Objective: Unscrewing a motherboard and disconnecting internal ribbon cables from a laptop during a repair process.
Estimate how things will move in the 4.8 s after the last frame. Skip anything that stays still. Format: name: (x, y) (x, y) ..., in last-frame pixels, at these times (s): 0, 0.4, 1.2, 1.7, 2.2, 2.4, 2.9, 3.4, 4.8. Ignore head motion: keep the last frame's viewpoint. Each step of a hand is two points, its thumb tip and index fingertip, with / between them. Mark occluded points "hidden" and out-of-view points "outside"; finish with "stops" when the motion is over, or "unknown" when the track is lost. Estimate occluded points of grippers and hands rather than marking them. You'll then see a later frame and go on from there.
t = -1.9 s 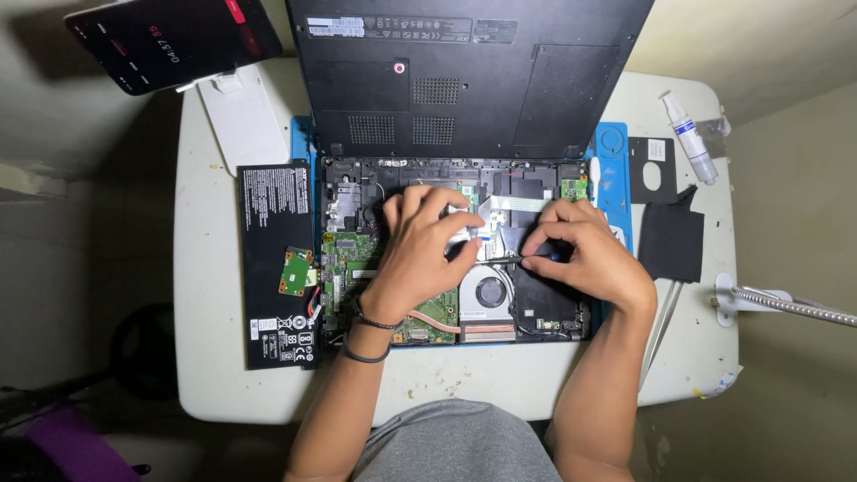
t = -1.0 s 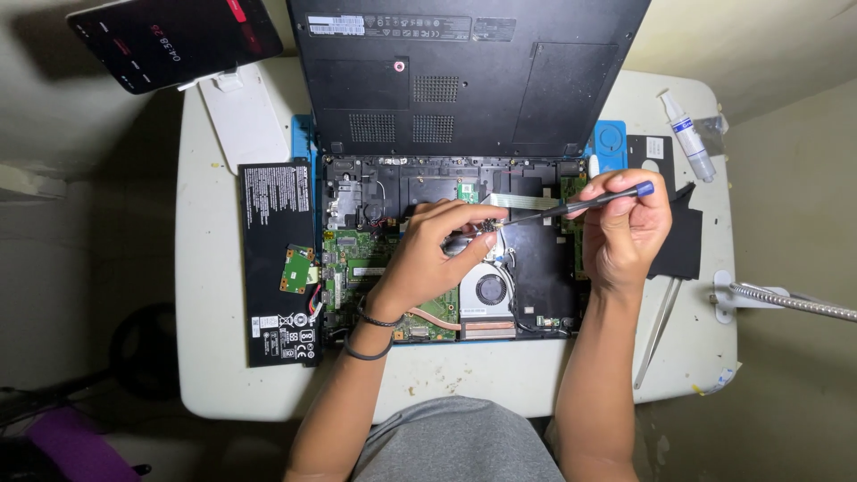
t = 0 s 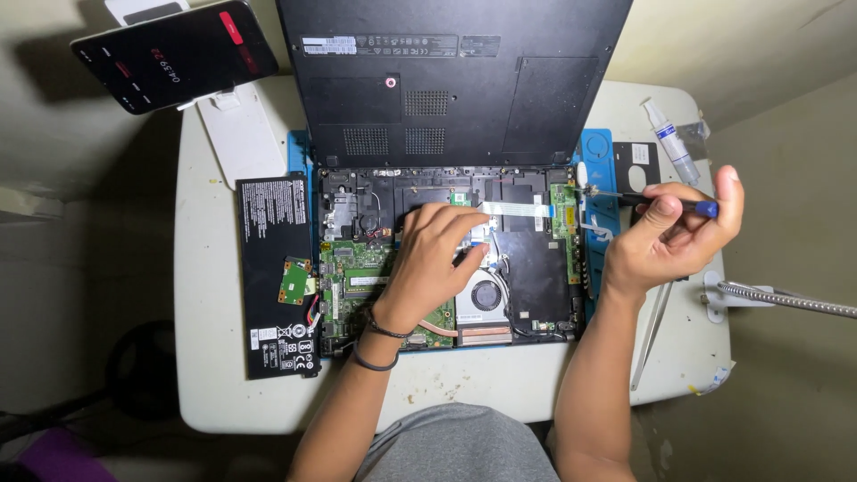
black screwdriver with blue cap: (640, 199) (636, 194) (635, 197) (634, 190) (627, 186) (628, 188) (630, 190) (618, 188) (620, 180)
right hand: (677, 198)/(725, 177) (670, 192)/(698, 176) (668, 197)/(689, 188) (663, 188)/(702, 166) (646, 175)/(685, 151) (647, 180)/(669, 163) (652, 183)/(687, 182) (631, 183)/(650, 172) (645, 183)/(642, 171)

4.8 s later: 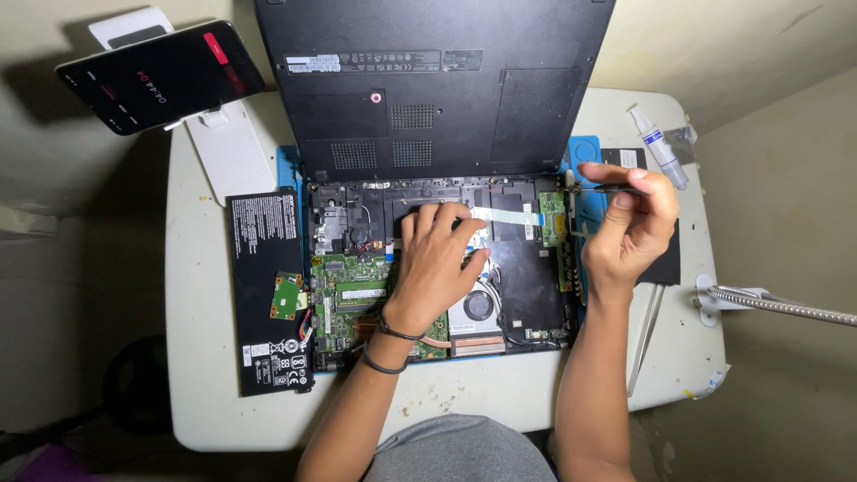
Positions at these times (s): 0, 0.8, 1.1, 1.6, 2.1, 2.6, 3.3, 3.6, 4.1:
black screwdriver with blue cap: (607, 187) (606, 179) (600, 180) (600, 192) (603, 196) (605, 200) (597, 202) (599, 200) (609, 200)
left hand: (483, 253)/(480, 231) (481, 254)/(479, 230) (482, 254)/(479, 230) (479, 249)/(480, 228) (453, 236)/(470, 217) (461, 242)/(471, 224) stops
right hand: (631, 190)/(628, 179) (646, 168)/(644, 152) (625, 182)/(631, 154) (616, 202)/(615, 174) (610, 193)/(631, 180) (630, 207)/(654, 182) (618, 213)/(635, 185) (623, 203)/(644, 193) (632, 207)/(669, 186)

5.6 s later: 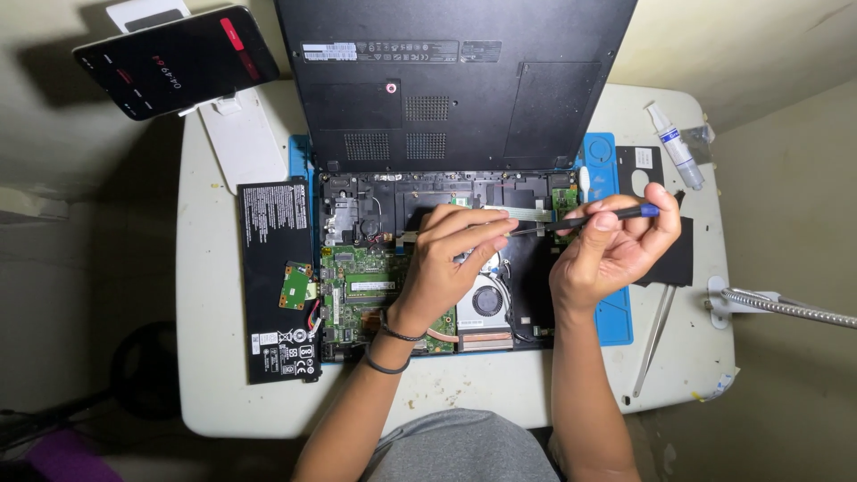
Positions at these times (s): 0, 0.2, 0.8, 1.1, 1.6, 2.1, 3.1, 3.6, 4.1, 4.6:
black screwdriver with blue cap: (573, 222) (576, 223) (614, 233) (586, 230) (593, 232) (581, 225) (653, 247) (647, 255) (642, 264) (627, 261)
left hand: (506, 238)/(518, 224) (508, 244)/(519, 225) (516, 245)/(527, 227) (451, 209)/(465, 195) (484, 251)/(492, 242) (513, 249)/(515, 243) (513, 252)/(514, 239) (511, 257)/(514, 244) (511, 257)/(513, 246) (517, 259)/(522, 247)
right hand: (612, 212)/(657, 192) (613, 210)/(658, 192) (673, 228)/(717, 209) (637, 219)/(676, 201) (661, 222)/(694, 204) (624, 205)/(663, 191) (711, 253)/(733, 241) (714, 243)/(713, 226) (706, 247)/(697, 230) (668, 246)/(661, 233)

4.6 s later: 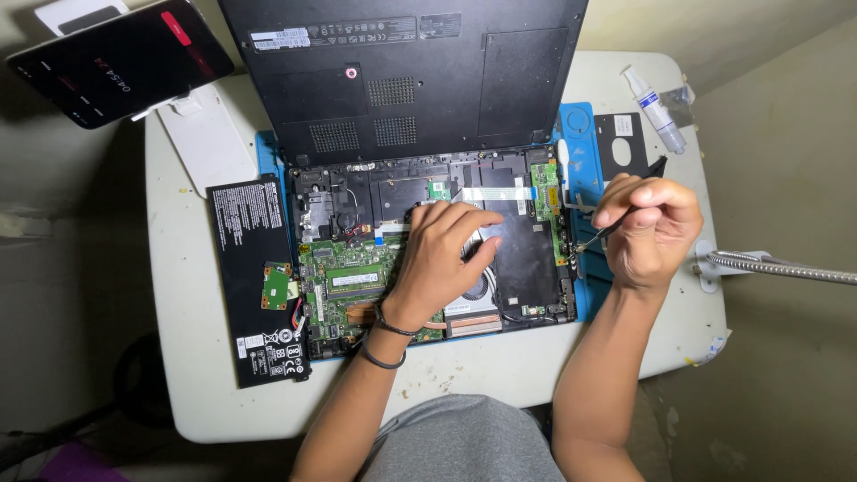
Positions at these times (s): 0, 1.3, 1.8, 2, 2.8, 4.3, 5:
black screwdriver with blue cap: (605, 232) (571, 243) (573, 248) (574, 251) (568, 253) (606, 242) (606, 243)
left hand: (496, 239)/(499, 226) (603, 240)/(577, 252) (594, 238)/(581, 254) (602, 242)/(583, 257) (591, 250)/(582, 264) (604, 252)/(578, 251) (600, 253)/(587, 252)
right hand: (645, 213)/(637, 200) (631, 265)/(643, 263) (649, 257)/(656, 254) (649, 258)/(659, 258) (638, 254)/(645, 261) (629, 245)/(629, 240) (632, 240)/(625, 240)

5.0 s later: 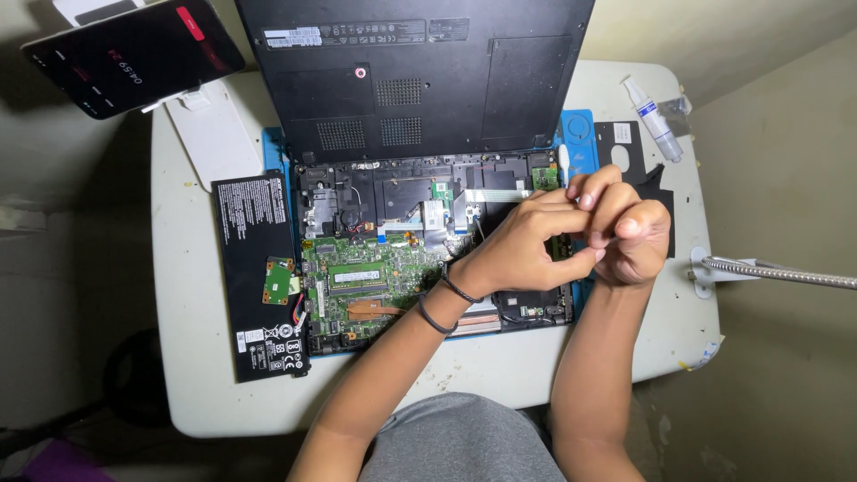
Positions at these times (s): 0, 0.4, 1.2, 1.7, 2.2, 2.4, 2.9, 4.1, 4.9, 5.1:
black screwdriver with blue cap: (605, 242) (608, 237) (610, 231) (550, 197) (547, 176) (556, 182) (540, 188) (469, 245) (457, 252) (459, 251)
left hand: (599, 252)/(587, 251) (600, 251)/(580, 237) (528, 228)/(542, 225) (452, 246)/(461, 246) (440, 195)/(463, 190) (443, 187)/(462, 174) (481, 208)/(501, 191) (429, 246)/(437, 247) stops
right hand: (631, 240)/(625, 240) (640, 257)/(627, 237) (647, 227)/(650, 213) (628, 163)/(638, 147) (621, 164)/(628, 154) (627, 164)/(635, 155) (607, 166)/(617, 160) (542, 200)/(539, 197) stops

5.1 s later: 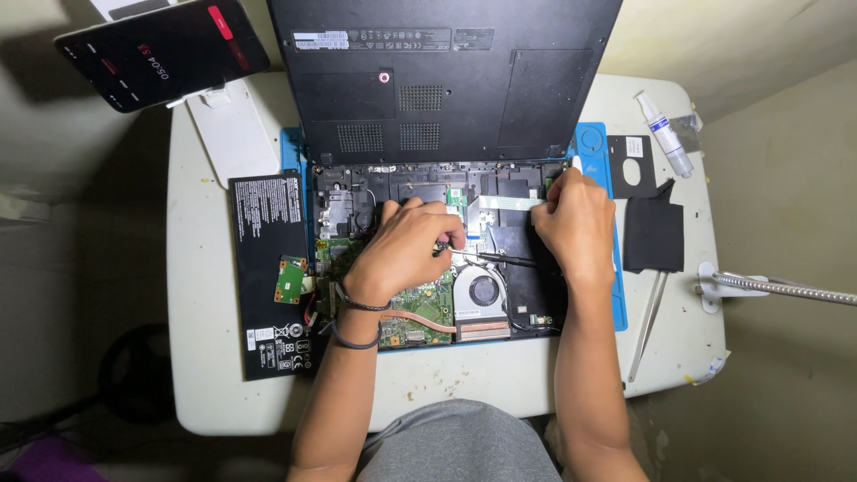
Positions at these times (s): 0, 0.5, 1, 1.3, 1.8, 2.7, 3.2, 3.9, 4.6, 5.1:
black screwdriver with blue cap: (485, 256) (490, 256) (492, 256) (507, 256) stops
white ribbon cable with blue ends: (499, 202) (502, 201) (502, 203) (502, 203) (495, 195) (450, 175) (432, 181) stops
left hand: (444, 252)/(452, 254) (444, 252)/(452, 254) (446, 254)/(451, 254) (462, 246)/(454, 248) (464, 219)/(466, 195) (417, 197)/(415, 201) (394, 197)/(386, 199) (503, 244)/(500, 236) (506, 239)/(509, 228) (506, 239)/(510, 226)
right hand: (555, 208)/(554, 202) (561, 212)/(560, 203) (554, 216)/(550, 197) (541, 212)/(536, 196) (526, 212)/(523, 200) (575, 190)/(564, 183) (556, 211)/(565, 208) (556, 204)/(564, 198) stops

